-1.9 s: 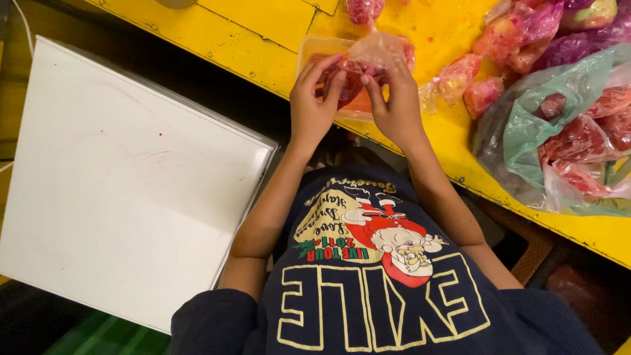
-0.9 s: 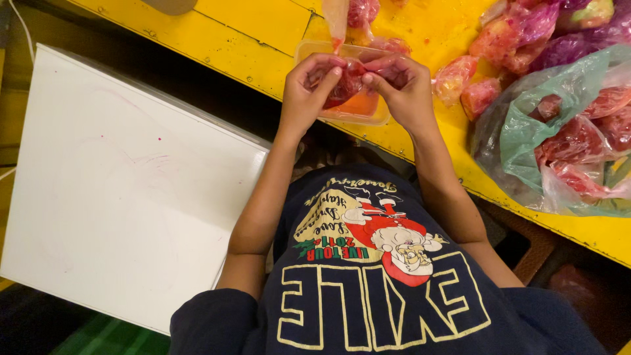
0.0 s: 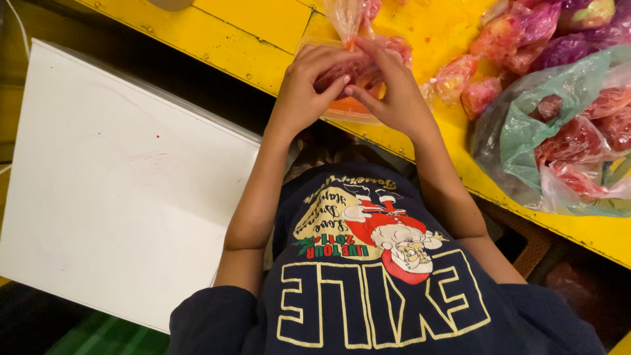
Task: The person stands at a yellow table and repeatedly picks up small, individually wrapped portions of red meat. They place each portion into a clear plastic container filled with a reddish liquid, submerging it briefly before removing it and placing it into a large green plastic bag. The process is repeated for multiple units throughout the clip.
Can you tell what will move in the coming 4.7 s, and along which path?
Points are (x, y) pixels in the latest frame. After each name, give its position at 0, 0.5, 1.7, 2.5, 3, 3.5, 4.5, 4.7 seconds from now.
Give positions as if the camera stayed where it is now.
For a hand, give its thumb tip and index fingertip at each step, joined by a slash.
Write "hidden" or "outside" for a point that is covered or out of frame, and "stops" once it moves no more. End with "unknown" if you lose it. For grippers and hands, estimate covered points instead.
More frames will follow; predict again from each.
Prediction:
small clear bag of red meat: (350, 74) (358, 61) (357, 55) (473, 81) (626, 135) outside outside outside
large green plastic bag: (560, 136) (560, 136) (560, 136) (560, 136) (560, 136) (606, 137) (554, 117) (570, 125)
left hand: (345, 79)/(357, 54) (348, 78)/(347, 38) (354, 80)/(341, 52) (433, 66)/(443, 52) (569, 138)/(600, 98) (626, 134)/outside outside outside
right hand: (353, 92)/(361, 46) (366, 73)/(363, 53) (363, 69)/(370, 52) (475, 93)/(539, 69) (620, 140)/outside (604, 155)/outside outside outside

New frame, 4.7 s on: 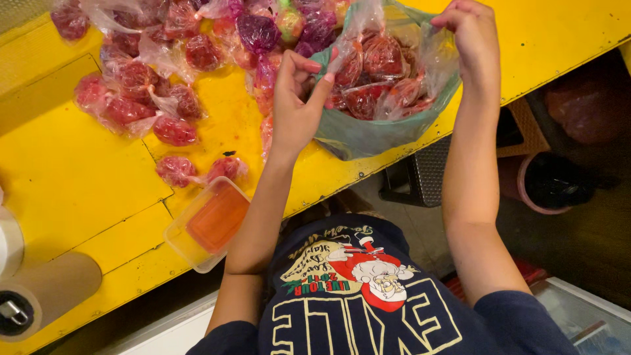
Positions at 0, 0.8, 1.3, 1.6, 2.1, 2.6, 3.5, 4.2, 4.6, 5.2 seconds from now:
large green plastic bag: (383, 84) (396, 82) stops
small clear bag of red meat: (184, 101) (184, 101) (184, 101) (207, 109) (194, 149) (200, 213) (210, 204) (195, 201) (218, 201) (186, 207)
left hand: (330, 74)/(314, 70) (247, 147)/(236, 132) (210, 141)/(198, 132) (213, 141)/(200, 134) (197, 162)/(182, 152) (218, 221)/(201, 201) (233, 208)/(210, 193) (210, 207)/(200, 206) (237, 209)/(211, 192) (212, 205)/(190, 189)
right hand: (445, 22)/(444, 23) (270, 141)/(264, 136) (214, 129)/(199, 100) (218, 124)/(205, 89) (213, 161)/(198, 128) (217, 222)/(186, 203) (228, 210)/(203, 193) (221, 198)/(201, 192) (234, 209)/(231, 205) (210, 187)/(205, 182)

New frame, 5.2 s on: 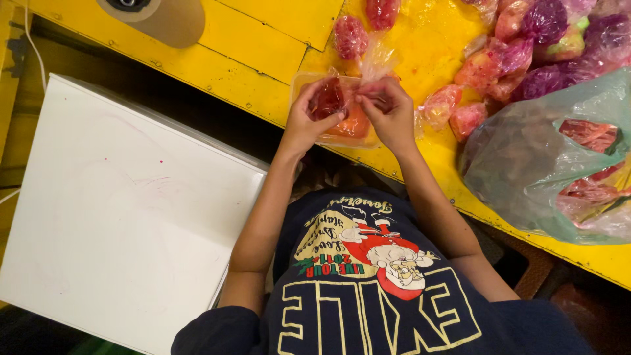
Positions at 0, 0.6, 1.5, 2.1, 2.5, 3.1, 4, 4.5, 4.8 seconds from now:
small clear bag of red meat: (328, 99) (336, 99) (352, 90) (362, 89) (355, 88) (351, 97) (363, 93) (540, 117) outside
left hand: (342, 116)/(332, 78) (310, 86)/(319, 88) (333, 91)/(334, 80) (351, 124)/(344, 92) (346, 111)/(341, 105) (344, 115)/(336, 87) (348, 110)/(345, 93) (500, 127)/(503, 99) (607, 187)/outside
right hand: (359, 99)/(362, 92) (354, 111)/(365, 76) (365, 104)/(369, 75) (365, 106)/(381, 73) (361, 107)/(374, 73) (350, 114)/(359, 79) (368, 102)/(376, 76) (518, 133)/(558, 109) outside

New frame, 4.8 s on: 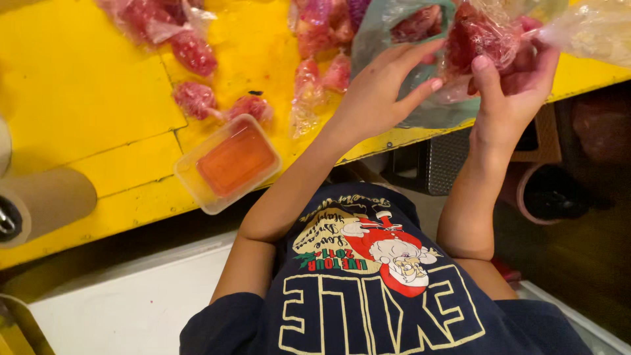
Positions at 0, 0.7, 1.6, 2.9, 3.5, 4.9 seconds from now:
large green plastic bag: (434, 59) (459, 56) (454, 66) stops
small clear bag of red meat: (483, 41) (482, 63) hidden hidden hidden hidden
small clear bag of red meat: hidden hidden hidden (207, 116) (228, 154) (225, 135)
left hand: (433, 88)/(436, 44) (426, 83)/(434, 53) (230, 102)/(220, 89) (245, 136)/(183, 113) (241, 162)/(215, 142) (204, 145)/(206, 144)
right hand: (478, 60)/(527, 28) (462, 65)/(478, 45) (248, 71)/(240, 54) (249, 104)/(236, 97) (242, 157)/(219, 144) (245, 138)/(237, 110)

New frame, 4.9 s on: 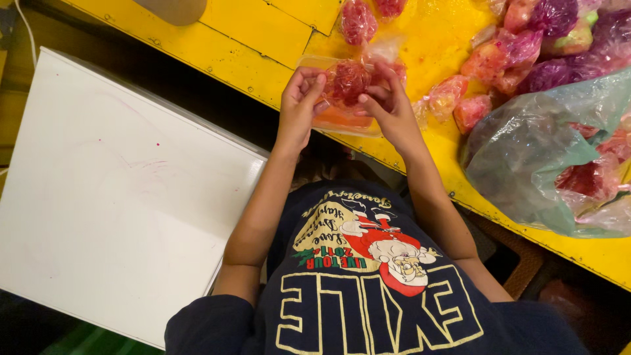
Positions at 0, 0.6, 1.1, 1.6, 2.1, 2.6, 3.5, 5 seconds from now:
large green plastic bag: (554, 158) (554, 158) (554, 158) (554, 158) (589, 152) (611, 158) (547, 228) (547, 228)
small clear bag of red meat: (347, 83) (340, 93) (392, 87) (588, 151) outside (615, 174) hidden hidden
left hand: (321, 78)/(321, 77) (345, 93)/(337, 74) (390, 94)/(389, 62) (546, 143)/(563, 122) (629, 180)/outside (589, 150)/(598, 135) (481, 19)/(486, 2) outside
right hand: (364, 100)/(375, 66) (363, 100)/(363, 87) (396, 111)/(410, 72) (599, 174)/(618, 143) outside (603, 175)/outside (490, 51)/(524, 19) outside

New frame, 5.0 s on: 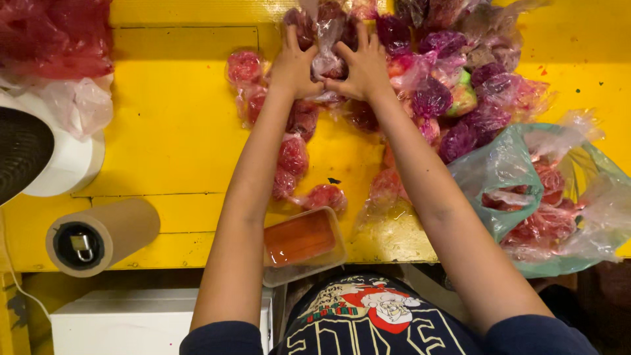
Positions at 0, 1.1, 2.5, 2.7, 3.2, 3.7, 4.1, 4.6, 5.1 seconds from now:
small clear bag of red meat: (363, 114) (367, 275) (294, 334) (301, 325) (301, 325) (290, 333) (278, 352) outside outside
bunch of bagged red meat portions: (327, 47) (344, 253) stops
left hand: (322, 86)/(316, 47) (346, 308)/(340, 283) (305, 300)/(290, 283) (307, 289)/(296, 279) (308, 288)/(295, 281) (302, 292)/(303, 284) (292, 302)/(288, 299) (281, 305)/(286, 296) (291, 311)/(290, 299)
right hand: (328, 86)/(338, 49) (358, 270)/(370, 238) (309, 312)/(295, 304) (312, 295)/(302, 288) (310, 294)/(306, 287) (309, 312)/(305, 298) (303, 336)/(296, 324) (294, 338)/(290, 328) (300, 319)/(298, 311)

